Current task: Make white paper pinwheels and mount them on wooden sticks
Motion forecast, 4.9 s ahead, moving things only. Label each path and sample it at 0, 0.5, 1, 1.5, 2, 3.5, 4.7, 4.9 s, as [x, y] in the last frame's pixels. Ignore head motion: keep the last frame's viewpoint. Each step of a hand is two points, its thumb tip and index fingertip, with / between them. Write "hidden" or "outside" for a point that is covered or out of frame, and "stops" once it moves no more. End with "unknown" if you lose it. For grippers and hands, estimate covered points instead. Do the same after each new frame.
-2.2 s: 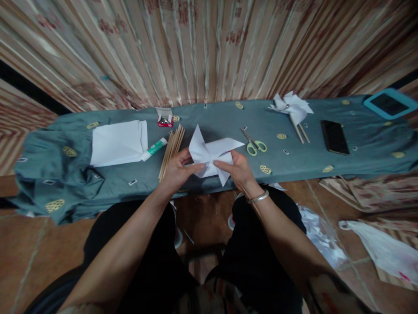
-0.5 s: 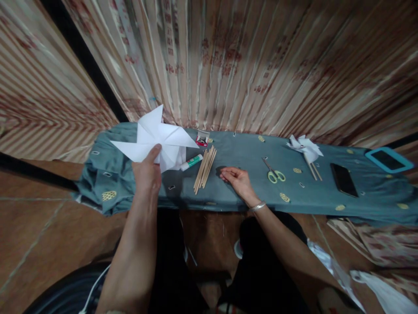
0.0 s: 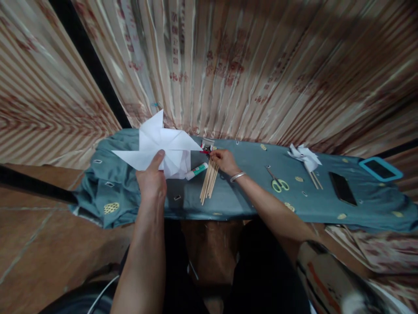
white paper pinwheel: [162, 148] [169, 147] [169, 148] [172, 148] [217, 163] [247, 173] [266, 180] [266, 181]
left hand: [164, 150]/[155, 145] [171, 149]/[159, 141] [172, 150]/[160, 143] [174, 151]/[162, 146] [219, 165]/[208, 162] [248, 175]/[237, 169] [270, 182]/[258, 176] [270, 183]/[259, 177]
right hand: [213, 157]/[209, 156] [207, 149]/[207, 148] [207, 148]/[205, 147] [210, 148]/[209, 150] [249, 187]/[248, 189] [267, 184]/[265, 184] [271, 185]/[271, 185] [271, 186]/[270, 186]

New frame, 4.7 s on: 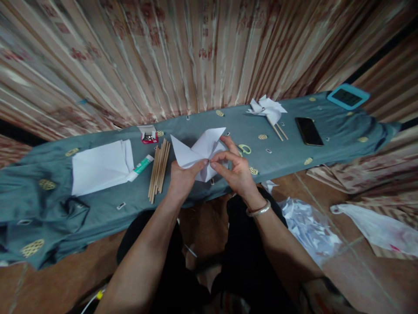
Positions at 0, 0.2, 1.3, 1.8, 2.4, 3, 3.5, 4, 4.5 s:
small metal thumbtack: [209, 161] [209, 163] [209, 166] [208, 167] [208, 168] [207, 169] [206, 166] [203, 164] [202, 167]
right hand: [210, 163]/[211, 163] [210, 164]/[211, 163] [210, 168]/[212, 167] [209, 168]/[211, 168] [208, 169]/[210, 169] [207, 168]/[209, 170] [206, 167]/[208, 167] [221, 157]/[224, 142] [228, 151]/[216, 153]

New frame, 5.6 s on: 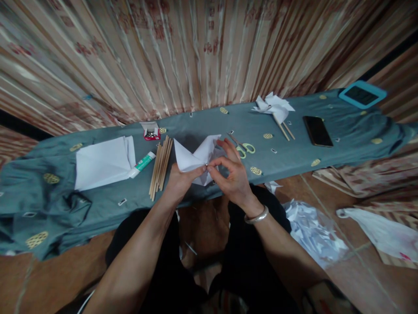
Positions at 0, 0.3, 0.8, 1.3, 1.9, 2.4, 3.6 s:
white paper pinwheel: [202, 160] [202, 161] [204, 161] [191, 156] [198, 157] [196, 160] [196, 160]
small metal thumbtack: [206, 166] [206, 167] [220, 160] hidden hidden hidden hidden
left hand: [207, 167]/[200, 161] [209, 168]/[201, 161] [204, 165]/[197, 160] [196, 157]/[187, 152] [201, 159]/[194, 154] stops
right hand: [210, 167]/[209, 169] [210, 167]/[209, 170] [218, 164]/[218, 167] [222, 163]/[220, 164] [219, 152]/[216, 151] [211, 165]/[201, 158] [213, 164]/[205, 153]

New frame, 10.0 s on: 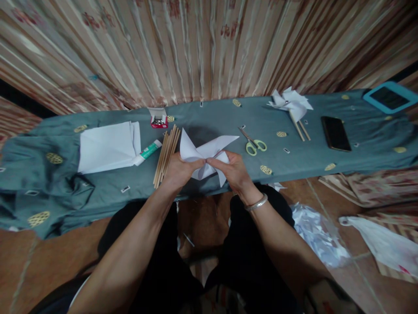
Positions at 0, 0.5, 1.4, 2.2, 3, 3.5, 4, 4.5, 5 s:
white paper pinwheel: [206, 158] [206, 157] [205, 159] [211, 156] [212, 152] [214, 151] [217, 150] stops
left hand: [207, 160]/[199, 154] [207, 160]/[200, 155] [206, 160]/[198, 154] [197, 155]/[190, 142] [209, 162]/[208, 156] [208, 162]/[211, 155] [211, 171]/[221, 155] [214, 174]/[226, 160] [191, 154]/[187, 138]
right hand: [205, 159]/[209, 160] [206, 158]/[209, 158] [204, 160]/[208, 160] [212, 157]/[214, 153] [212, 154]/[215, 152] [214, 153]/[215, 153] [218, 152]/[218, 151] [220, 152]/[221, 153] [221, 151]/[220, 149]

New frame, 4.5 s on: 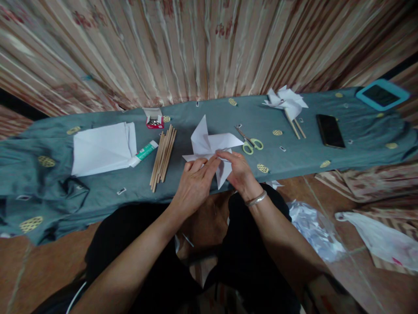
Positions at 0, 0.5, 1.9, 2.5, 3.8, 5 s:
white paper pinwheel: [214, 151] [214, 150] [212, 149] [213, 150] [206, 159] [199, 159]
left hand: [210, 174]/[222, 160] [188, 154]/[182, 138] [211, 163]/[207, 151] [206, 169]/[212, 154] [206, 166]/[203, 161] [201, 162]/[195, 156]
right hand: [216, 152]/[218, 153] [217, 151]/[216, 149] [215, 151]/[215, 150] [215, 152]/[215, 151] [211, 158]/[210, 160] unknown

